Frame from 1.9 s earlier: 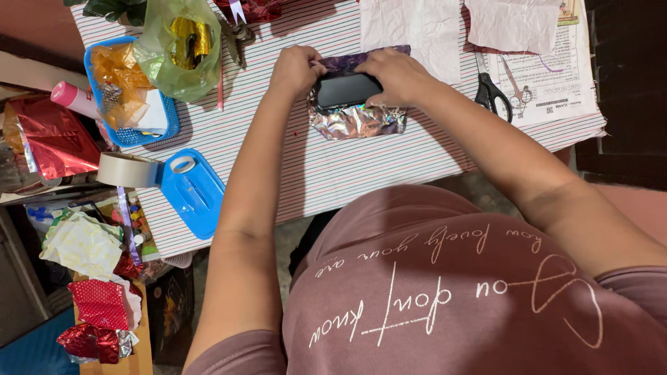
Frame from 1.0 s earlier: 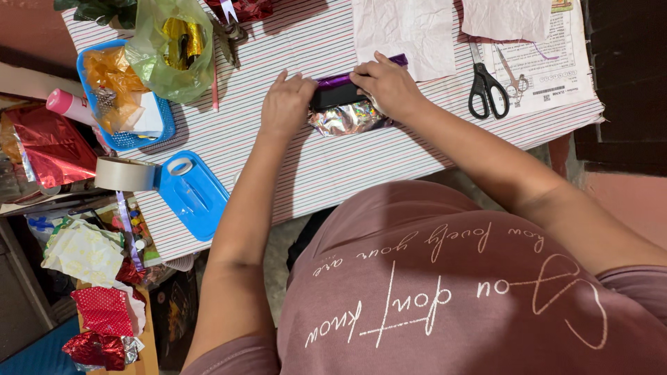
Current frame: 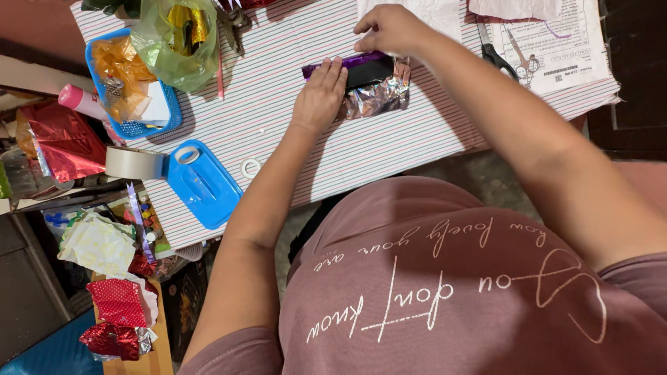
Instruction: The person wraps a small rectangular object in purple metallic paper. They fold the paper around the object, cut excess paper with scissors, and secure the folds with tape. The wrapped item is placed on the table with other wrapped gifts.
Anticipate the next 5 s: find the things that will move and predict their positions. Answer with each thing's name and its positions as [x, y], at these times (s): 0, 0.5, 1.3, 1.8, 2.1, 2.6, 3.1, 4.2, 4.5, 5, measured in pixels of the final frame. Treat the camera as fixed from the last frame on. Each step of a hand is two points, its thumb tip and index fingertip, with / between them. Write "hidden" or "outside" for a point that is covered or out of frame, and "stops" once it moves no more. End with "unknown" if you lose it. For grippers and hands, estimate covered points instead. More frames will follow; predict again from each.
purple metallic wrapping paper: [356, 85] [358, 78] [371, 80] [363, 77] [362, 74] [363, 77] [362, 77] [362, 73] [362, 74] [365, 78]
left hand: [338, 89]/[342, 67] [337, 89]/[345, 61] [333, 83]/[344, 60] [344, 87]/[350, 61] [341, 82]/[348, 63] [348, 62]/[347, 38] [345, 82]/[349, 58] [356, 70]/[348, 59] [354, 74]/[351, 49] [353, 76]/[355, 52]
right hand: [357, 51]/[359, 32] [377, 87]/[391, 64] [388, 65]/[395, 61] [389, 62]/[407, 28] [380, 84]/[368, 57] [381, 78]/[372, 63] [375, 82]/[374, 68] [382, 85]/[374, 60] [382, 82]/[375, 60] [377, 67]/[376, 41]

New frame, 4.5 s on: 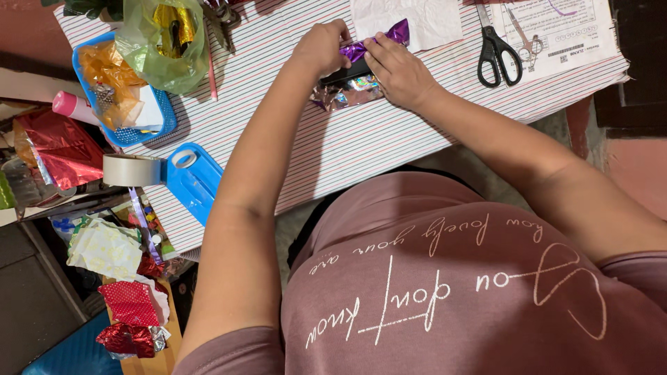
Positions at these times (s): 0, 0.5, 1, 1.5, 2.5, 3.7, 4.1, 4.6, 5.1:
purple metallic wrapping paper: [355, 68] [359, 72] [349, 73] [348, 73] [330, 55] [314, 57] [301, 59] [319, 62] [314, 77]
left hand: [348, 67]/[343, 42] [347, 70]/[348, 45] [346, 79]/[353, 52] [347, 107]/[315, 96] [327, 70]/[330, 63] [332, 58]/[326, 54] [311, 68]/[302, 54] [327, 84]/[316, 59] [317, 97]/[309, 67]
right hand: [377, 75]/[368, 52] [371, 60]/[369, 33] [373, 86]/[371, 57] [364, 83]/[372, 61] [356, 84]/[369, 60] [347, 69]/[348, 61] [343, 92]/[353, 26] [347, 105]/[341, 70] [349, 113]/[344, 91]

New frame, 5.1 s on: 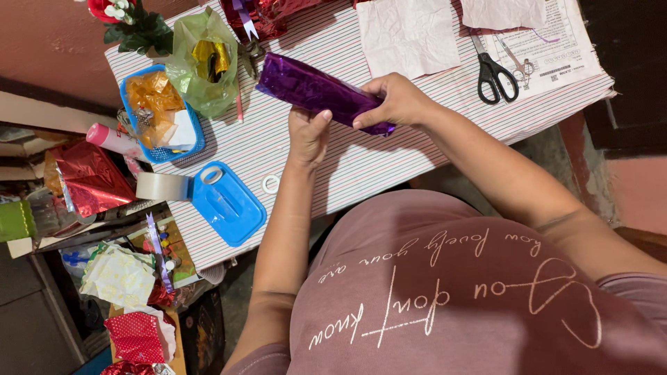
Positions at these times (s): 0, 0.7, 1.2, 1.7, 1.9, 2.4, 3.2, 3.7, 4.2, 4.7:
purple metallic wrapping paper: [325, 95] [290, 85] [303, 88] [308, 115] [313, 123] [360, 115] [357, 120] [342, 131] [350, 107] [336, 98]
left hand: [329, 112]/[320, 86] [295, 103]/[281, 82] [309, 106]/[296, 80] [316, 139]/[294, 93] [322, 140]/[275, 86] [337, 142]/[336, 118] [354, 139]/[345, 114] [347, 146]/[341, 122] [356, 123]/[342, 102] [351, 116]/[333, 91]
right hand: [358, 127]/[352, 108] [361, 85]/[367, 84] [333, 119]/[321, 77] [331, 140]/[327, 110] [340, 130]/[334, 110] [366, 119]/[361, 112] [366, 125]/[361, 117] [339, 137]/[337, 123] [223, 186]/[212, 178] [204, 192]/[194, 186]

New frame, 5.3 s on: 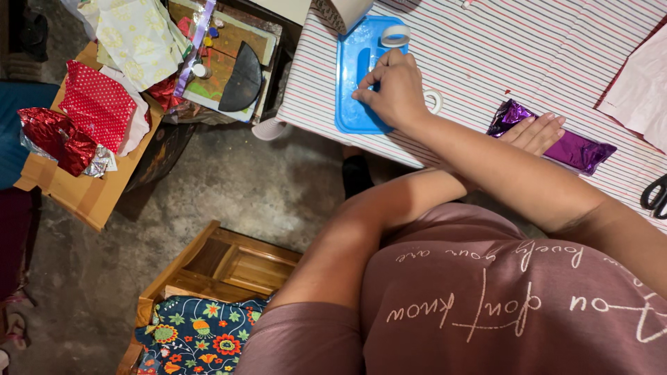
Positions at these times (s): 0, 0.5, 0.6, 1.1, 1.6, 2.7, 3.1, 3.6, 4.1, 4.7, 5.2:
purple metallic wrapping paper: [551, 140] [556, 137] [555, 136] [545, 134] [545, 134] [546, 133] [551, 131] [548, 135] [547, 135] [549, 142] [529, 145]
blue plastic lid: [370, 75] [370, 75] [370, 75] [370, 75] [370, 75] [370, 75] [343, 66] [349, 69] [356, 89] [361, 96] [343, 102]
small clear tape roll: [395, 36] [395, 36] [395, 36] [395, 36] [395, 36] [395, 36] [382, 33] [383, 30] [384, 52] [388, 59] [367, 66]
large beige tape roll: [342, 11] [342, 11] [342, 11] [342, 11] [342, 11] [342, 11] [335, 17] [327, 23] [320, 28] [323, 32] [302, 30]
strip of clear tape: hidden hidden hidden [363, 77] [361, 74] [359, 79] [349, 72] [349, 85] [359, 111] [362, 103] [593, 139]
left hand: [546, 163]/[561, 125] [544, 157]/[556, 124] [544, 157]/[557, 122] [538, 159]/[550, 124] [535, 158]/[549, 124] [536, 164]/[550, 127] [542, 156]/[551, 123] [537, 155]/[556, 122] [534, 148]/[559, 121] [537, 165]/[551, 130] [510, 167]/[536, 135]
right hand: [355, 97]/[364, 92] [385, 68]/[379, 64] [389, 80]/[385, 75] [367, 74]/[380, 67] [363, 61]/[367, 65] [364, 69]/[369, 73] [367, 64]/[374, 68] [368, 94]/[367, 93] [367, 112]/[371, 112] [380, 85]/[377, 91] [581, 154]/[594, 151]

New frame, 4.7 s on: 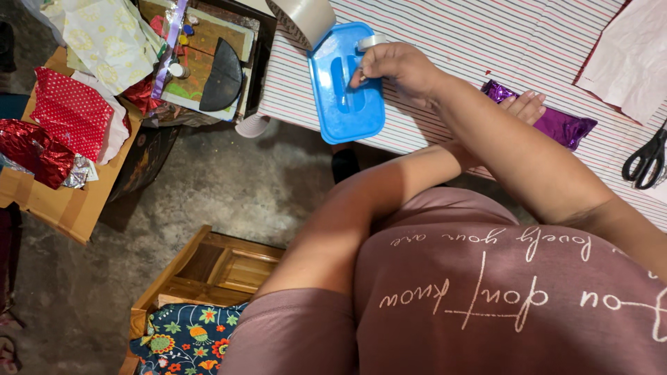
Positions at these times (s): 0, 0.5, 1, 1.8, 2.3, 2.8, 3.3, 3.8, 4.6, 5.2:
purple metallic wrapping paper: [539, 117] [519, 121] [513, 123] [515, 124] [514, 123] [509, 125] stops
small clear tape roll: [372, 43] [359, 51] stops
strip of clear tape: [349, 90] [583, 108] [550, 140] [535, 139] [521, 119] [519, 118] [517, 118] [516, 126] [515, 137] [505, 143]
left hand: [529, 140]/[540, 104] [502, 145]/[525, 110] [499, 150]/[522, 113] [497, 149]/[522, 113] [499, 148]/[520, 113] [496, 148]/[519, 114] [494, 144]/[515, 113] [489, 143]/[513, 115] stops
right hand: [365, 70]/[363, 77] [573, 125]/[584, 121] [546, 151]/[547, 149] [541, 144]/[538, 149] [531, 119]/[528, 123] [526, 117]/[522, 125] [523, 120]/[520, 127] [519, 125]/[519, 139] [517, 142]/[512, 146] [512, 146]/[504, 145]

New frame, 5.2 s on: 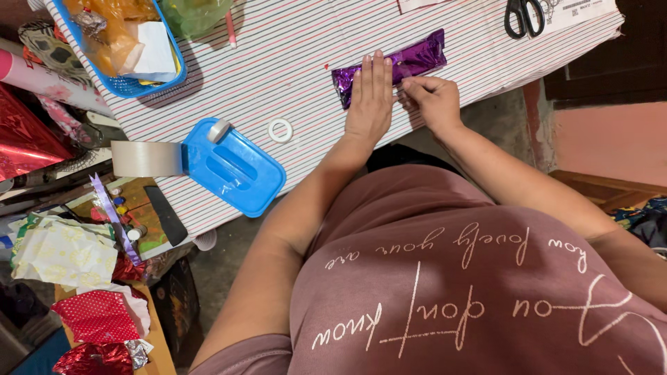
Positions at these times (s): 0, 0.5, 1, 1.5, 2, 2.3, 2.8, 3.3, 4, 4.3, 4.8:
strip of clear tape: [400, 83] [403, 66] [414, 30] [411, 40] [412, 48] [410, 48] [400, 64] [401, 69] hidden hidden hidden
left hand: [395, 93]/[385, 59] [393, 95]/[389, 60] [395, 95]/[391, 61] [393, 95]/[390, 60] [387, 91]/[389, 59] [387, 92]/[389, 59] [383, 92]/[388, 59] [382, 94]/[389, 61] [382, 99]/[391, 64] [386, 96]/[388, 61] [390, 101]/[387, 64]
right hand: [407, 82]/[402, 84] [415, 66]/[407, 70] [424, 13]/[418, 23] [424, 41]/[429, 36] [425, 66]/[427, 63] [417, 53]/[425, 56] [412, 58]/[405, 67] [409, 65]/[402, 75] [412, 83]/[422, 97] [390, 106]/[397, 57] [413, 80]/[409, 24]

